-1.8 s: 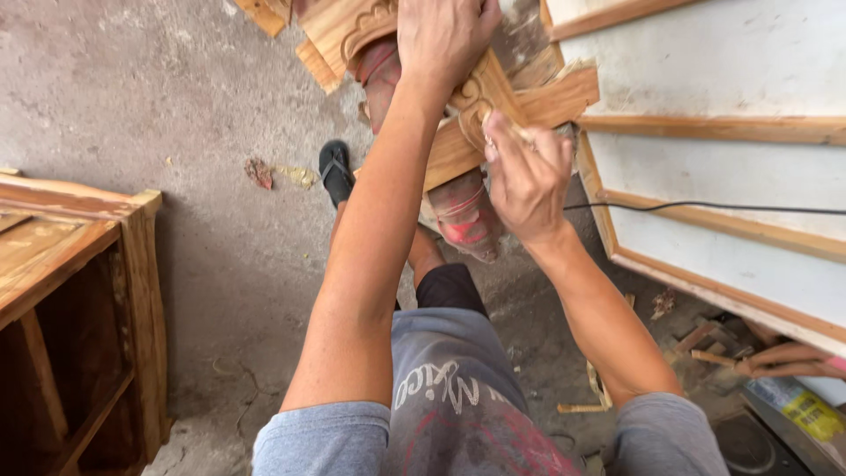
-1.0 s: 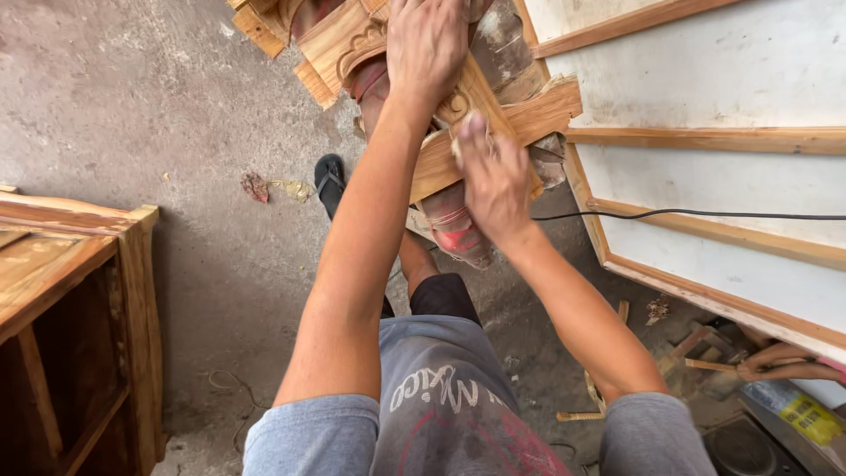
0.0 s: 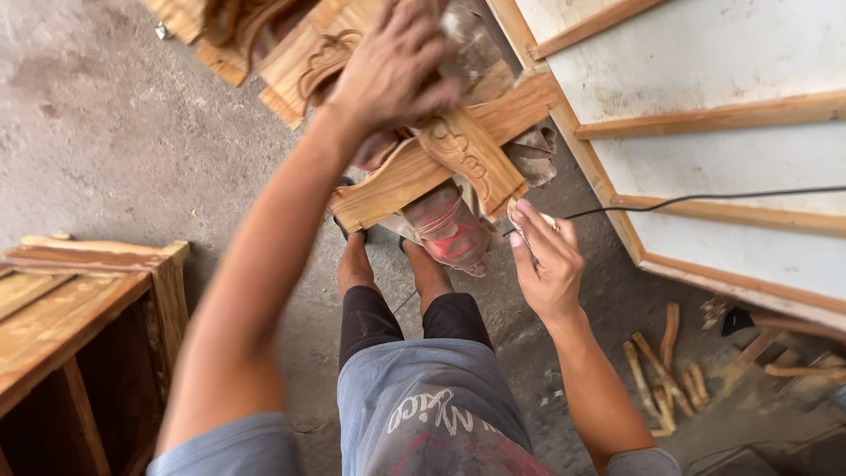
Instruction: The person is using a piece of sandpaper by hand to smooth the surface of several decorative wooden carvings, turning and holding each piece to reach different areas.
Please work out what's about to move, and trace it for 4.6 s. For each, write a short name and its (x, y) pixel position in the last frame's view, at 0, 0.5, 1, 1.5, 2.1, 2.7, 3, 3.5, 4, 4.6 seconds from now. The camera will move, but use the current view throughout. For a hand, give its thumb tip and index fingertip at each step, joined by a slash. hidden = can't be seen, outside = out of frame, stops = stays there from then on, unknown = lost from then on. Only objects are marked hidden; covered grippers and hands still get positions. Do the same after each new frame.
carved wooden rail with scroll pattern: (434, 116) (450, 153) (452, 157) (449, 150) (445, 143) (440, 150) stops
folded piece of sandpaper: (526, 216) (576, 217) (495, 188) (503, 147) (505, 139) (504, 143) (509, 143) (518, 117) (508, 141) (500, 137)
left hand: (450, 80)/(442, 35) (464, 193)/(422, 147) (448, 155)/(430, 146) (442, 152)/(428, 147) (446, 153)/(438, 122) (446, 150)/(434, 121) (446, 152)/(433, 122) (446, 155)/(430, 128) (446, 152)/(426, 135) (444, 149)/(424, 141)
right hand: (516, 232)/(518, 212) (569, 227)/(573, 204) (462, 192)/(469, 175) (477, 156)/(493, 125) (477, 149)/(487, 118) (476, 146)/(487, 113) (482, 151)/(488, 116) (484, 139)/(488, 106) (476, 143)/(487, 113) (478, 147)/(493, 116)

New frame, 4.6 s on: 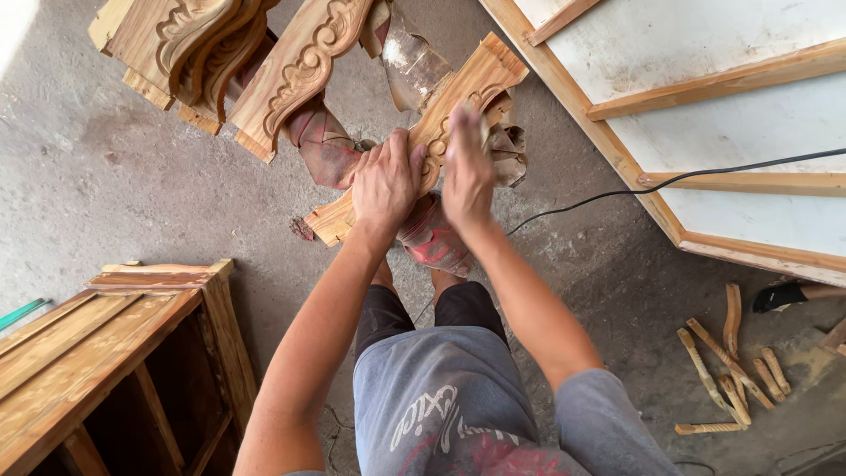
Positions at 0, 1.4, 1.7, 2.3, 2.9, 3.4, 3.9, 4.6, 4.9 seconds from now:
folded piece of sandpaper: (480, 130) (462, 131) (466, 109) (450, 144) (457, 144) (464, 162) (453, 165) (480, 225) (483, 235)
left hand: (423, 148)/(404, 141) (414, 142)/(402, 140) (415, 141)/(404, 140) (413, 138)/(402, 134) (412, 130)/(397, 134) (407, 124)/(395, 130) (410, 128)/(397, 134) (424, 136)/(412, 123) (423, 193)/(410, 113)
right hand: (460, 141)/(468, 109) (445, 145)/(447, 118) (465, 128)/(464, 119) (458, 155)/(456, 148) (454, 158)/(452, 128) (451, 173)/(438, 147) (440, 175)/(429, 148) (463, 235)/(462, 216) (476, 233)/(476, 211)

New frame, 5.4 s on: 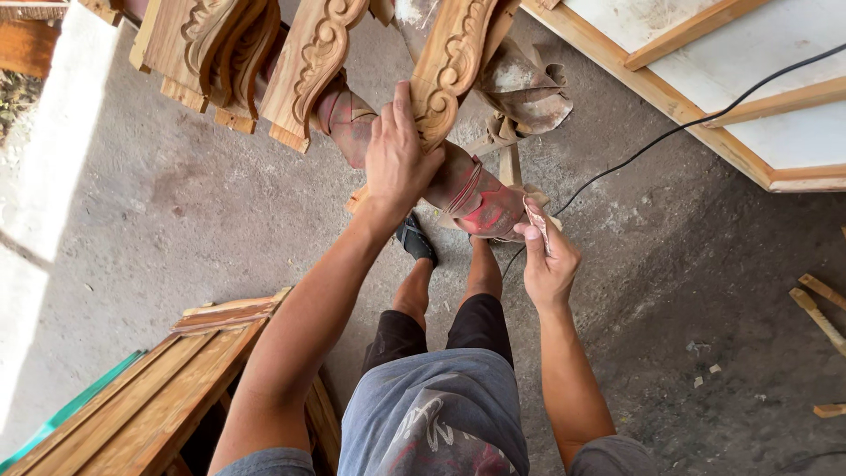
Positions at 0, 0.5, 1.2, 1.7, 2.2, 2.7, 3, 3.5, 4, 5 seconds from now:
folded piece of sandpaper: (537, 221) (520, 229) (514, 106) (494, 79) (508, 44) (502, 81) (491, 118) (463, 65) (455, 101) (482, 73)
left hand: (436, 147)/(399, 77) (447, 146)/(412, 77) (438, 79)/(419, 74) (432, 78)/(421, 76) (435, 83)/(422, 81) (431, 79)/(419, 71) (430, 78)/(419, 76) (430, 82)/(417, 80) (425, 75)/(414, 69) (434, 79)/(421, 78)
right hand: (531, 225)/(532, 201) (514, 229)/(513, 207) (499, 106)/(501, 78) (465, 87)/(471, 53) (480, 51)/(489, 14) (470, 86)/(479, 53) (468, 123)/(465, 93) (467, 83)/(475, 38) (460, 112)/(455, 90) (465, 76)/(467, 43)

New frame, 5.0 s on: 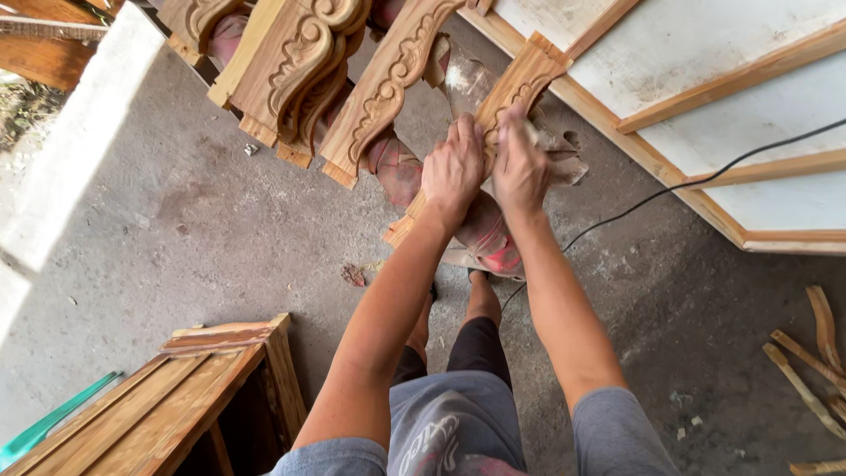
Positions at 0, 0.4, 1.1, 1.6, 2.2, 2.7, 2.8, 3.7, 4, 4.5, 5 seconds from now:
folded piece of sandpaper: (524, 130) (546, 101) (527, 156) (534, 155) (519, 133) (538, 116) (526, 149) (531, 157) (535, 123) (533, 214) (614, 253)
left hand: (481, 132)/(468, 130) (482, 135)/(470, 137) (478, 131)/(467, 129) (476, 134)/(467, 128) (480, 130)/(470, 129) (480, 134)/(469, 132) (479, 131)/(469, 127) (483, 137)/(471, 129) (482, 131)/(472, 129) (476, 137)/(466, 133) (503, 149)/(469, 122)
right hand: (507, 131)/(512, 104) (523, 104)/(533, 78) (502, 157)/(518, 133) (512, 166)/(525, 137) (514, 146)/(512, 132) (514, 119)/(517, 94) (511, 148)/(506, 126) (518, 147)/(516, 128) (517, 128)/(515, 108) (529, 220)/(525, 199) (615, 262)/(605, 248)

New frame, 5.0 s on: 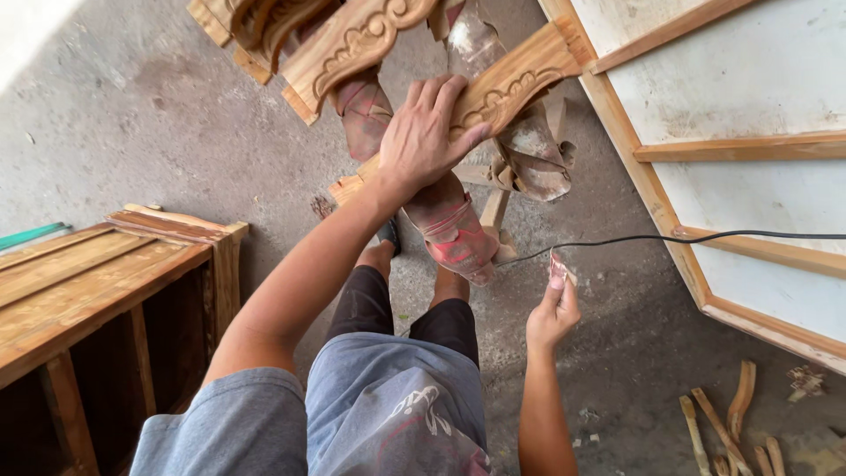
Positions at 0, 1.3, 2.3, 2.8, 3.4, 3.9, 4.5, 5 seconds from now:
carved wooden rail with scroll pattern: (465, 122) (466, 86) (464, 72) stops
folded piece of sandpaper: (560, 270) (569, 186) (536, 171) (523, 149) (530, 176) (530, 135) (529, 162) (527, 173)
left hand: (483, 122)/(456, 78) (443, 71)/(414, 42) (456, 5)/outside (452, 6)/outside (454, 3)/outside (455, 7)/outside (451, 9)/outside (453, 7)/outside
right hand: (558, 279)/(555, 263) (547, 188)/(550, 166) (507, 180)/(508, 152) (497, 158)/(501, 129) (504, 176)/(502, 146) (503, 149)/(508, 121) (508, 179)/(510, 145) (507, 189)/(508, 160)

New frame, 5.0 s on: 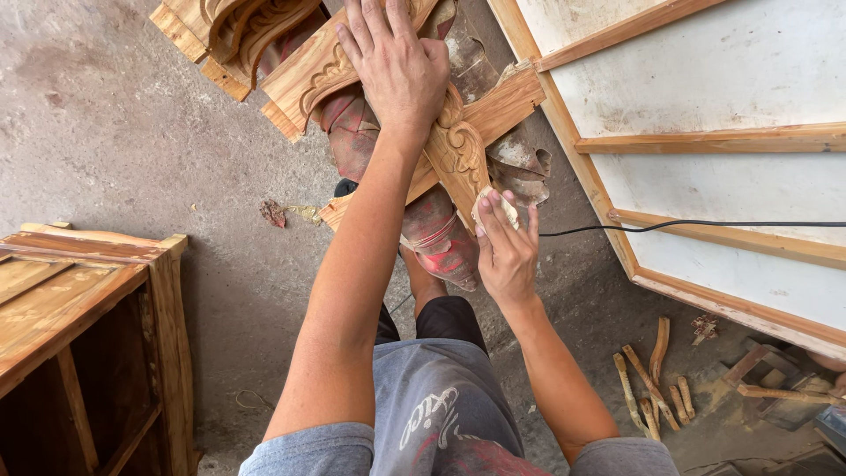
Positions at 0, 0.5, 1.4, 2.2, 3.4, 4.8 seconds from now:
carved wooden rail with scroll pattern: (435, 112) (432, 109) (427, 109) (425, 118) (447, 98) (473, 147)
folded piece of sandpaper: (500, 209) (492, 175) (486, 207) (471, 180) (515, 209) (552, 114)
left hand: (418, 43)/outside (417, 43)/outside (408, 32)/outside (412, 43)/outside (481, 144)/(434, 73) (489, 178)/(486, 100)
right hand: (479, 225)/(480, 198) (472, 199)/(468, 174) (478, 216)/(476, 189) (457, 196)/(462, 166) (497, 222)/(500, 196) (520, 131)/(534, 100)

